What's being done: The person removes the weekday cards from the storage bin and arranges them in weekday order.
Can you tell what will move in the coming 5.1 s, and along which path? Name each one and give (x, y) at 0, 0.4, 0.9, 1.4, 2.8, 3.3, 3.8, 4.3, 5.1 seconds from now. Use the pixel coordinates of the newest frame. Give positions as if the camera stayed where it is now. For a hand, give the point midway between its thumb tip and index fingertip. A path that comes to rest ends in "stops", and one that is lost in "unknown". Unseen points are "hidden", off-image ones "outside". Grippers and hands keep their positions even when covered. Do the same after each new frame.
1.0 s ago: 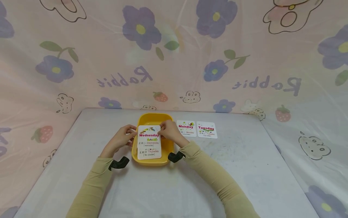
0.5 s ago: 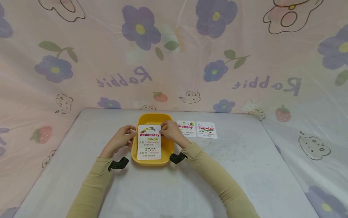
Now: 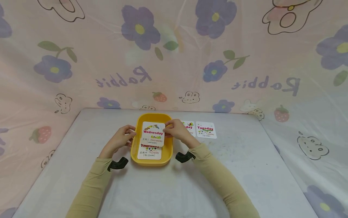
Wednesday card: (153, 134) (162, 132) (181, 129) (201, 133) (226, 130) stops
right hand: (165, 129) (174, 127) (193, 125) (213, 126) (237, 127) (238, 128) (238, 130) (237, 132) (238, 133)

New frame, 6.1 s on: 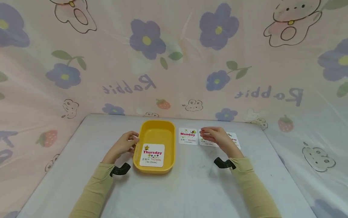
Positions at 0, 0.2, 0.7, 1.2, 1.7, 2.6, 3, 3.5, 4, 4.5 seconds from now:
Thursday card: (152, 155) (152, 155) (152, 155) (152, 155) (152, 155) (151, 155) (151, 155) (151, 153) (152, 148) (153, 144)
right hand: (204, 130) (192, 131) (168, 137) (164, 137) (163, 139) (160, 140) (160, 144) (160, 146) (162, 141) (164, 136)

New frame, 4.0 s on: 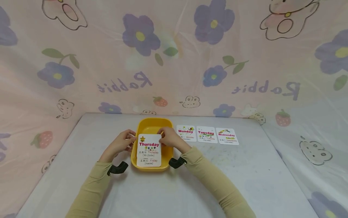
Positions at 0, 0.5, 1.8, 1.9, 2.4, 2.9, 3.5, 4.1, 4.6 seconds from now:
Thursday card: (149, 147) (151, 142) (176, 138) (180, 139) (189, 150) (188, 155) stops
right hand: (159, 139) (161, 134) (186, 132) (190, 133) (199, 143) (197, 147) stops

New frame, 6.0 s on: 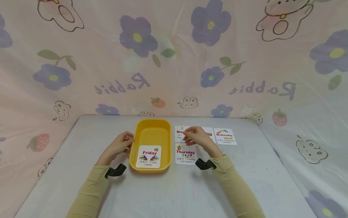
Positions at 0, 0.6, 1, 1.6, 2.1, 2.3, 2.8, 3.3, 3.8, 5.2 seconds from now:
Friday card: (148, 156) (148, 156) (148, 156) (148, 156) (148, 156) (148, 157) (147, 157) (147, 156) (147, 156) (148, 149)
right hand: (185, 134) (161, 134) (154, 138) (154, 137) (155, 138) (154, 138) (153, 138) (152, 139) (154, 143) (158, 140)

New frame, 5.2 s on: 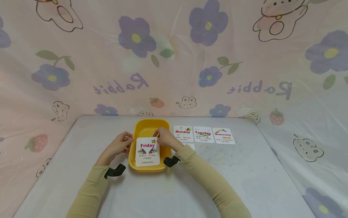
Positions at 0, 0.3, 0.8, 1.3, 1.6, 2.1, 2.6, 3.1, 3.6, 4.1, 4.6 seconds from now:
Friday card: (147, 148) (148, 148) (148, 147) (148, 146) (150, 140) (162, 136) (179, 138) (196, 144) (206, 152) (209, 154) (208, 154)
right hand: (157, 140) (157, 140) (157, 139) (157, 137) (159, 131) (172, 126) (188, 127) (205, 135) (214, 143) (217, 148) (217, 148)

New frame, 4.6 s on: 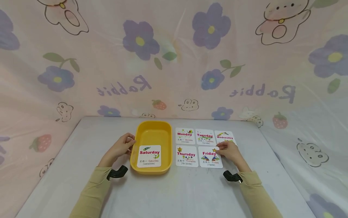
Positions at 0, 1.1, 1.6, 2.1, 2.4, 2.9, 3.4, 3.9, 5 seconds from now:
right hand: (219, 151) (219, 151) (205, 142) (180, 138) (166, 136) (157, 139) (155, 142) stops

